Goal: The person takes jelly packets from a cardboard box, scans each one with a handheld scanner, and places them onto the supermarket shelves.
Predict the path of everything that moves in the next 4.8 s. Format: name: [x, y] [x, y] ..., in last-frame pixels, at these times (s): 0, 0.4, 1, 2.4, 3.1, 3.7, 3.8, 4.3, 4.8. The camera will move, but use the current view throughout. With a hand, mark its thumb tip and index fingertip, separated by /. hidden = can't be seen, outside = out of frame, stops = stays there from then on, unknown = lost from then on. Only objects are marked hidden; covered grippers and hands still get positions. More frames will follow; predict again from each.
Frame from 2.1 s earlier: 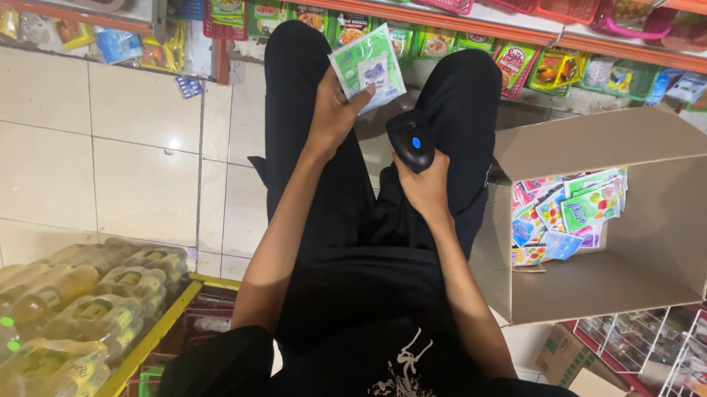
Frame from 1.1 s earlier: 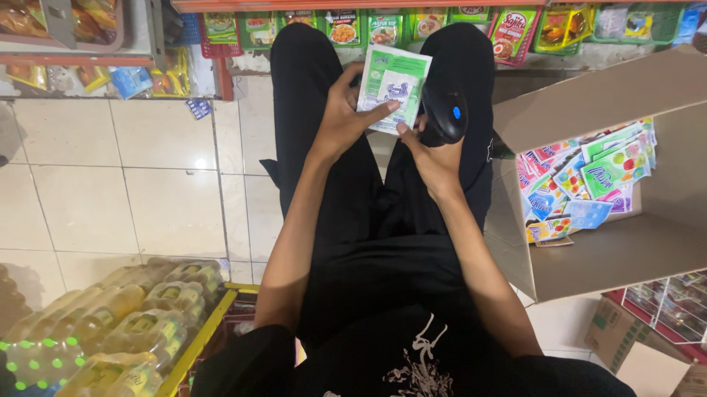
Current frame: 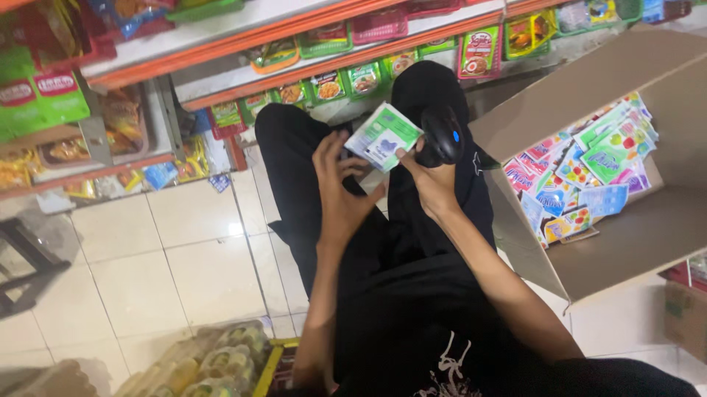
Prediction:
black handheld barcode scanner: [441, 136] [496, 120] hidden hidden [704, 20] [651, 266] [651, 268] [618, 264] [630, 275]
green jelly packet: [383, 137] [448, 95] hidden hidden hidden hidden hidden hidden hidden
left hand: [389, 185]/[348, 135] [403, 138]/[407, 80] unknown
right hand: [396, 150]/[416, 143] [433, 137]/[459, 114] unknown

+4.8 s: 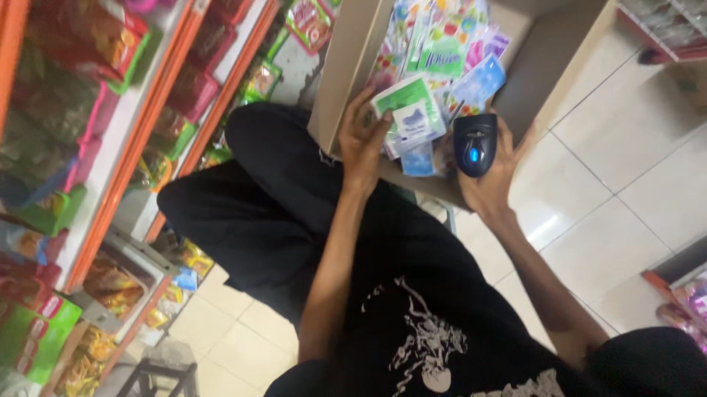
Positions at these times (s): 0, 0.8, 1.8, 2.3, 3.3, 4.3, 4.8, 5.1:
black handheld barcode scanner: [475, 143] [301, 213] [302, 196] [303, 164] hidden hidden hidden [246, 58]
green jelly packet: [409, 112] [168, 186] [183, 190] [251, 189] hidden hidden hidden hidden
left hand: [391, 116]/[373, 87] [204, 191]/[169, 176] [220, 204]/[185, 183] [258, 221]/[220, 198] unknown
right hand: [454, 150]/[461, 132] [288, 233]/[289, 220] [292, 213]/[300, 215] [288, 196]/[295, 184] unknown

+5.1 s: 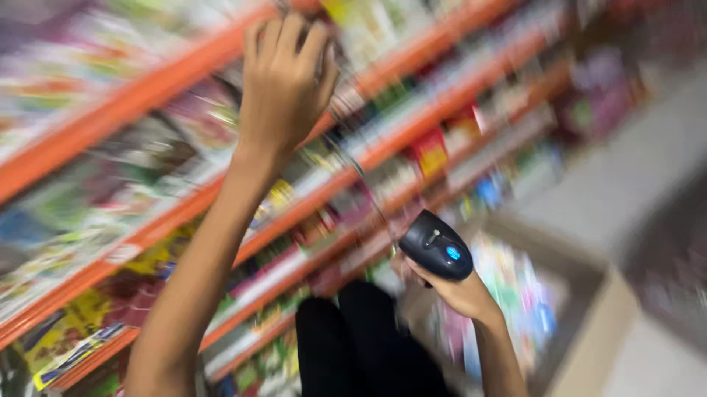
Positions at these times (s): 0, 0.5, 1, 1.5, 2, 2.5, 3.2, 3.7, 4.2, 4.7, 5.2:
black handheld barcode scanner: [437, 246] [554, 378] [547, 387] [546, 359] [468, 306] [377, 362] [369, 342] [349, 311] [318, 269] [318, 70] outside
green jelly packet: [476, 282] [476, 282] [479, 295] [479, 308] [418, 316] [298, 334] [295, 328] [311, 338] [274, 279] [235, 75] outside
left hand: [336, 74]/[331, 61] [455, 320]/[468, 301] [469, 321]/[482, 301] [467, 315]/[464, 307] [414, 324]/[398, 299] [319, 349]/[291, 331] [308, 335]/[289, 319] [320, 351]/[298, 329] [295, 299]/[274, 273] [226, 99]/[176, 22] outside
right hand: [407, 261]/[403, 241] [538, 376]/[544, 374] [529, 377]/[542, 372] [535, 351]/[546, 341] [440, 336]/[450, 324] [368, 379]/[374, 386] [351, 364]/[356, 362] [330, 343]/[339, 325] [291, 294]/[293, 274] [274, 114]/[291, 93] [277, 9]/outside

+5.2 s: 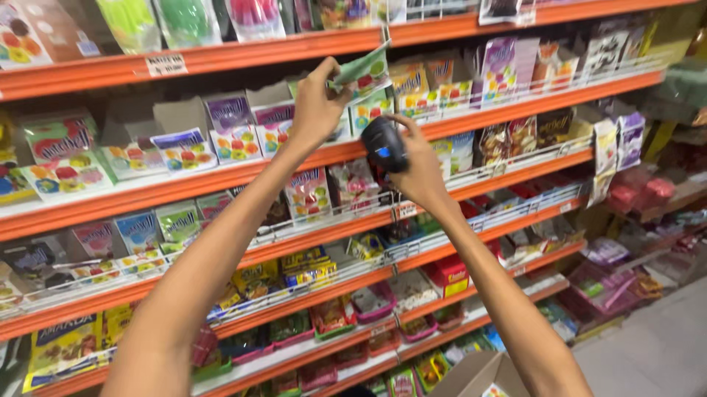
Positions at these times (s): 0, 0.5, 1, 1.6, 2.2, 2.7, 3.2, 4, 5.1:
black handheld barcode scanner: [384, 146] [368, 131] [376, 138] outside outside outside outside outside outside
green jelly packet: [362, 69] [373, 67] [377, 87] hidden hidden hidden hidden hidden hidden
green jelly packet: hidden hidden hidden hidden outside outside outside [316, 393] [361, 396]
left hand: [352, 89]/[342, 78] [357, 87]/[354, 72] [376, 91]/[371, 64] outside outside outside outside outside outside
right hand: [392, 160]/[392, 134] [376, 147]/[367, 124] [379, 153]/[370, 129] outside outside outside outside outside outside

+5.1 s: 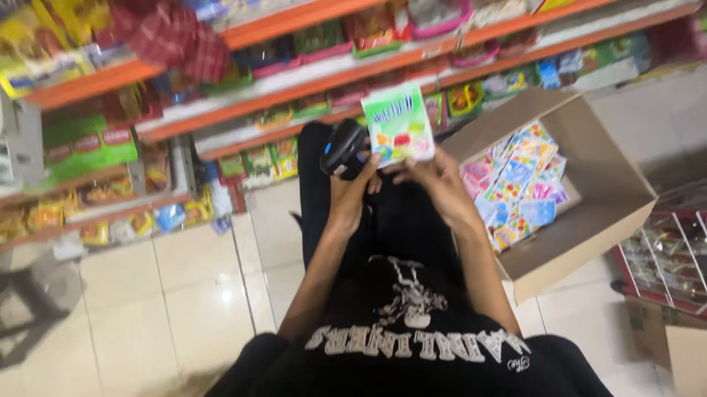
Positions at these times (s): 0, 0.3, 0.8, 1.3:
black handheld barcode scanner: [344, 149] [352, 136] [388, 46] outside
green jelly packet: [398, 125] [408, 132] [474, 9] hidden
left hand: [372, 158]/[372, 152] [380, 150]/[374, 145] [397, 76]/[390, 20] outside
right hand: [409, 164]/[402, 149] [433, 156]/[426, 131] [495, 13]/outside unknown

